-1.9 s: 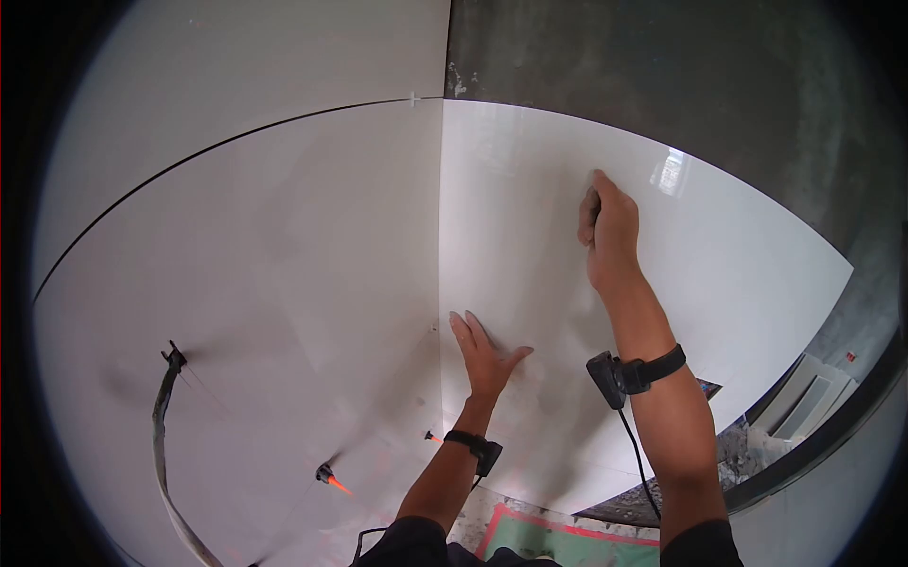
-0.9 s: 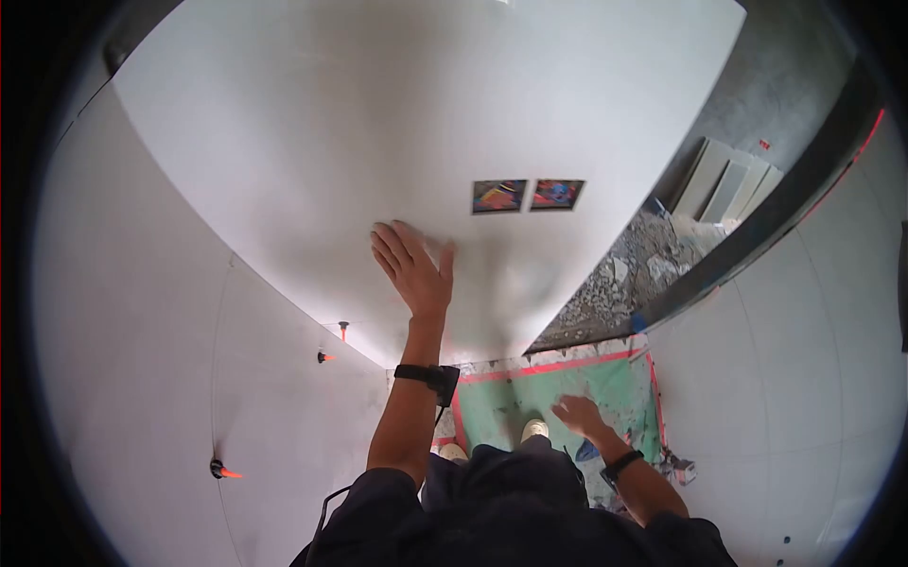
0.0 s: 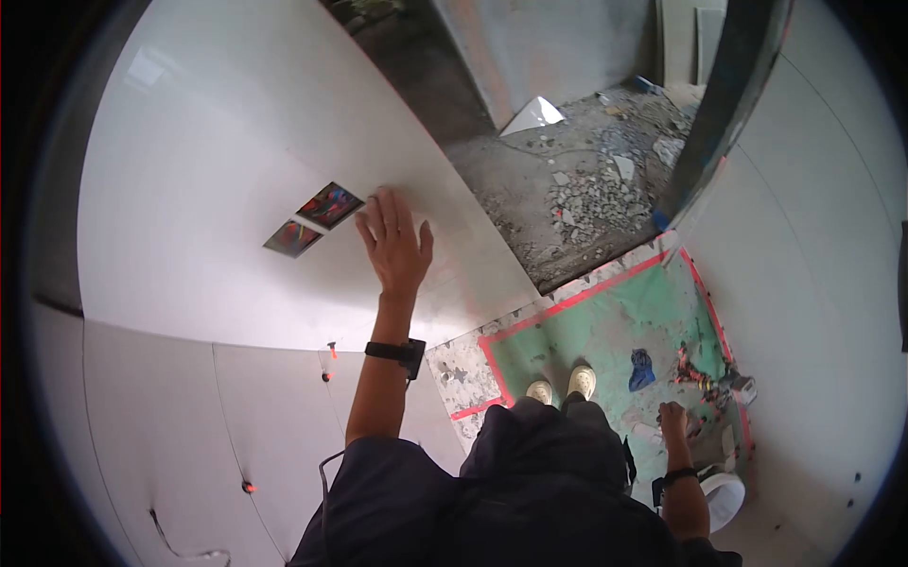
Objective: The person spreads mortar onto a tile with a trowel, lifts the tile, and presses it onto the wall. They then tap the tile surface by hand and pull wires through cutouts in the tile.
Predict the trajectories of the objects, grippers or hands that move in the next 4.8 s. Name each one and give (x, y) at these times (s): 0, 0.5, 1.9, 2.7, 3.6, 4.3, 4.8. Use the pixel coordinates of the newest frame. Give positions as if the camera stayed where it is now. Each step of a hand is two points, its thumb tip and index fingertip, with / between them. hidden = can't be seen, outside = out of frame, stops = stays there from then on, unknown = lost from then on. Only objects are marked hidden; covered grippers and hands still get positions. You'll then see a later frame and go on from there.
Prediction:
large glossy white tile with two cutouts: (234, 142) (246, 142) (220, 156) stops
left hand: (426, 225)/(394, 193) (425, 224)/(414, 188) (569, 479)/(548, 468) (516, 478)/(516, 483) (494, 448)/(492, 441) (460, 424)/(464, 426) (460, 425)/(465, 427)
right hand: (663, 406)/(660, 414) (618, 496)/(615, 503) (662, 458)/(662, 459) (616, 480)/(628, 471) (494, 343)/(493, 336) (489, 327)/(487, 325) (491, 331)/(490, 329)

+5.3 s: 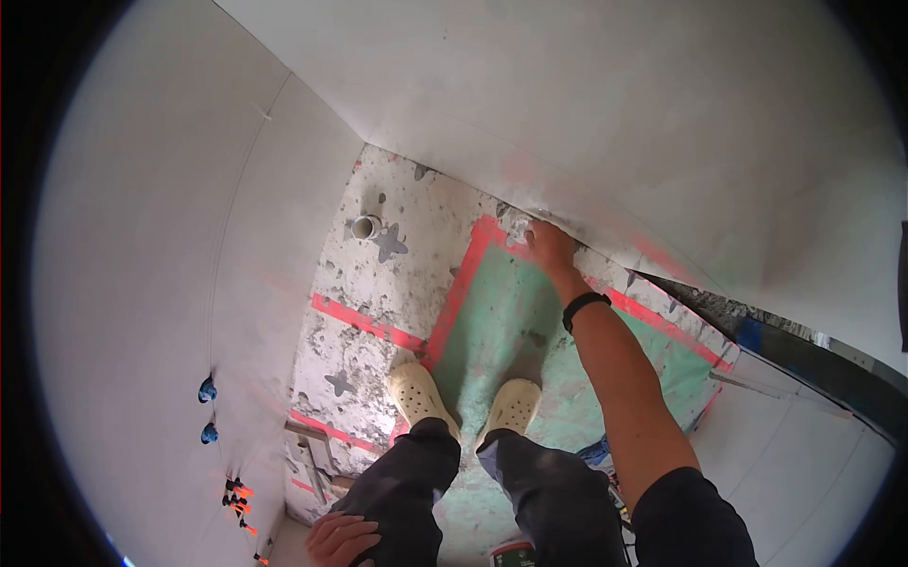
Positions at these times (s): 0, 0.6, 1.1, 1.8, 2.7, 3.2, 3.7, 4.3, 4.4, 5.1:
left hand: (375, 563)/(373, 540) outside/(422, 560) unknown
right hand: (527, 232)/(533, 231) (523, 425)/(523, 412) unknown

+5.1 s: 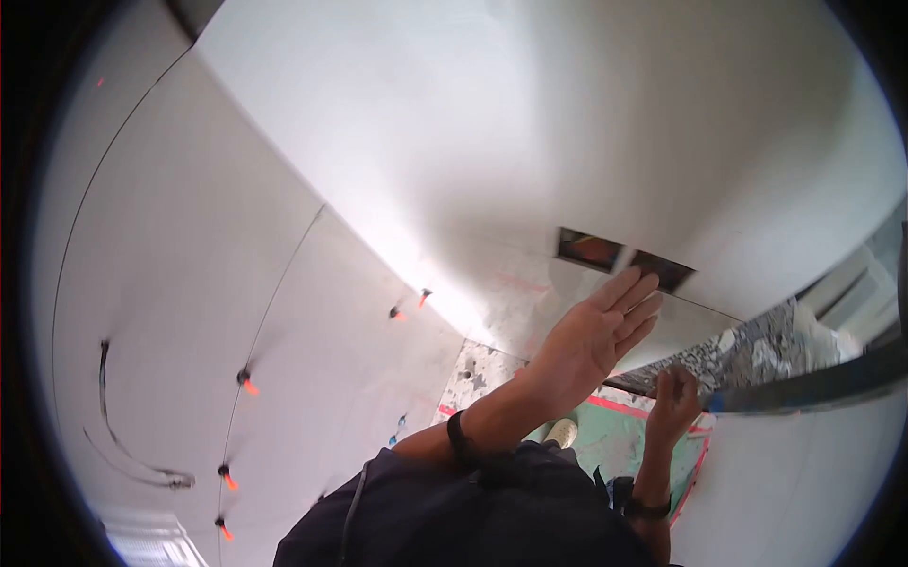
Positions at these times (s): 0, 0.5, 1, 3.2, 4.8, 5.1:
small tile spacer: hidden (420, 328) (372, 281) hidden hidden hidden
left hand: (612, 305)/(639, 275) (413, 329)/(418, 325) (367, 277)/(371, 279) unknown
right hand: (664, 375)/(669, 369) (425, 335)/(430, 306) (279, 215)/(254, 184) unknown

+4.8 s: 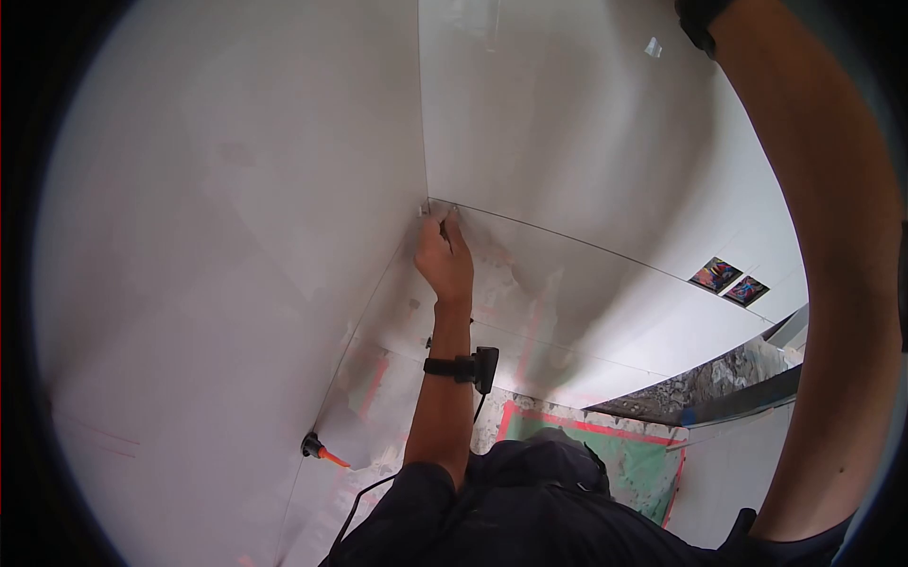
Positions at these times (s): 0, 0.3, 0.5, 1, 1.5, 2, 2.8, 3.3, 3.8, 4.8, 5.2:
large glossy white tile with two cutouts: hidden hidden hidden (632, 120) (674, 100) (672, 92) (652, 111) (693, 125) (759, 162) (701, 97) (748, 157)

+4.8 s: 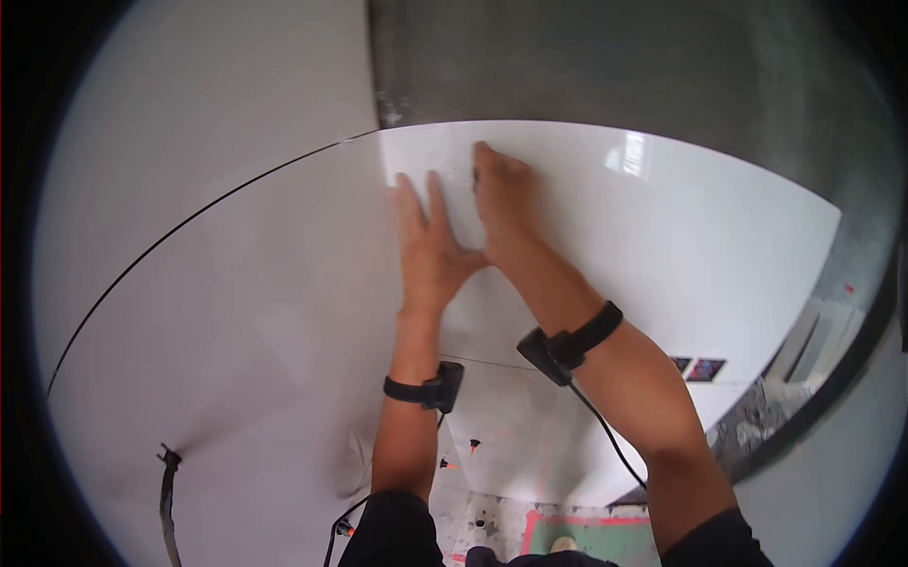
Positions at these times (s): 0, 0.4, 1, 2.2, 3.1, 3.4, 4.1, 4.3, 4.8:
large glossy white tile with two cutouts: (596, 248) (676, 262) (736, 270) (720, 270) (747, 292) (747, 294) (747, 293) (749, 283) (726, 248)
left hand: (481, 247)/(428, 175) (542, 265)/(504, 201) (707, 240)/(725, 175) (735, 237)/(749, 166) (718, 232)/(717, 149) (720, 232)/(721, 149) (720, 227)/(723, 152) (715, 227)/(716, 154) (697, 241)/(664, 138)
right hand: (482, 148)/(472, 188) (615, 401)/(616, 417) (722, 417)/(717, 436) (745, 399)/(753, 385) (742, 380)/(743, 380) (741, 382)/(743, 379) (742, 379)/(742, 378) (740, 379)/(742, 375) (730, 380)/(733, 375)

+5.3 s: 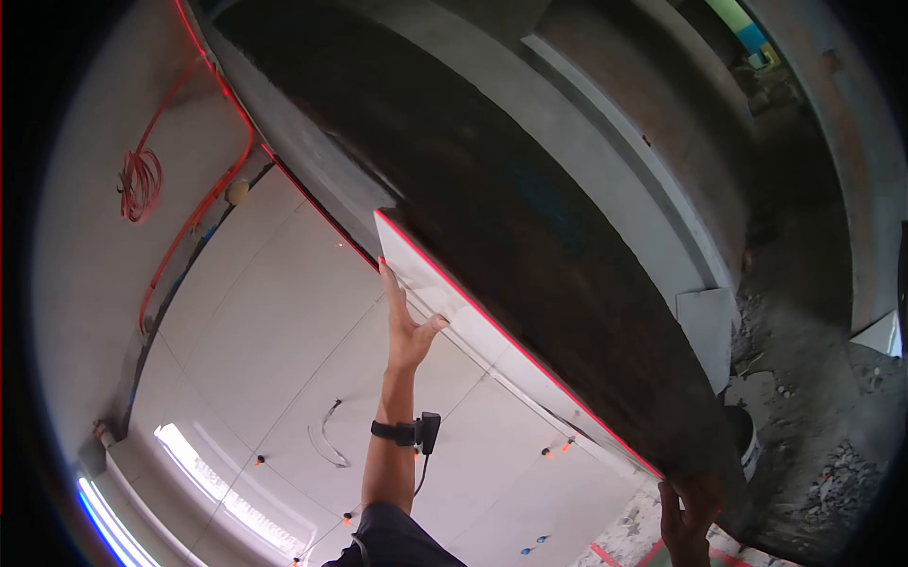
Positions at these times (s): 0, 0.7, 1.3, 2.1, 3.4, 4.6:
large glossy white tile with two cutouts: (468, 319) (478, 343) (402, 370) (424, 349) (499, 330) (483, 333)
left hand: (447, 329)/(385, 265) (442, 351)/(373, 288) (418, 351)/(358, 301) (428, 334)/(411, 325) (536, 424)/(508, 404) (518, 403)/(494, 386)
right hand: (662, 488)/(672, 485) (397, 440)/(426, 466) (361, 327)/(370, 352) (407, 351)/(422, 365) (480, 417)/(495, 431) (453, 376)/(457, 389)

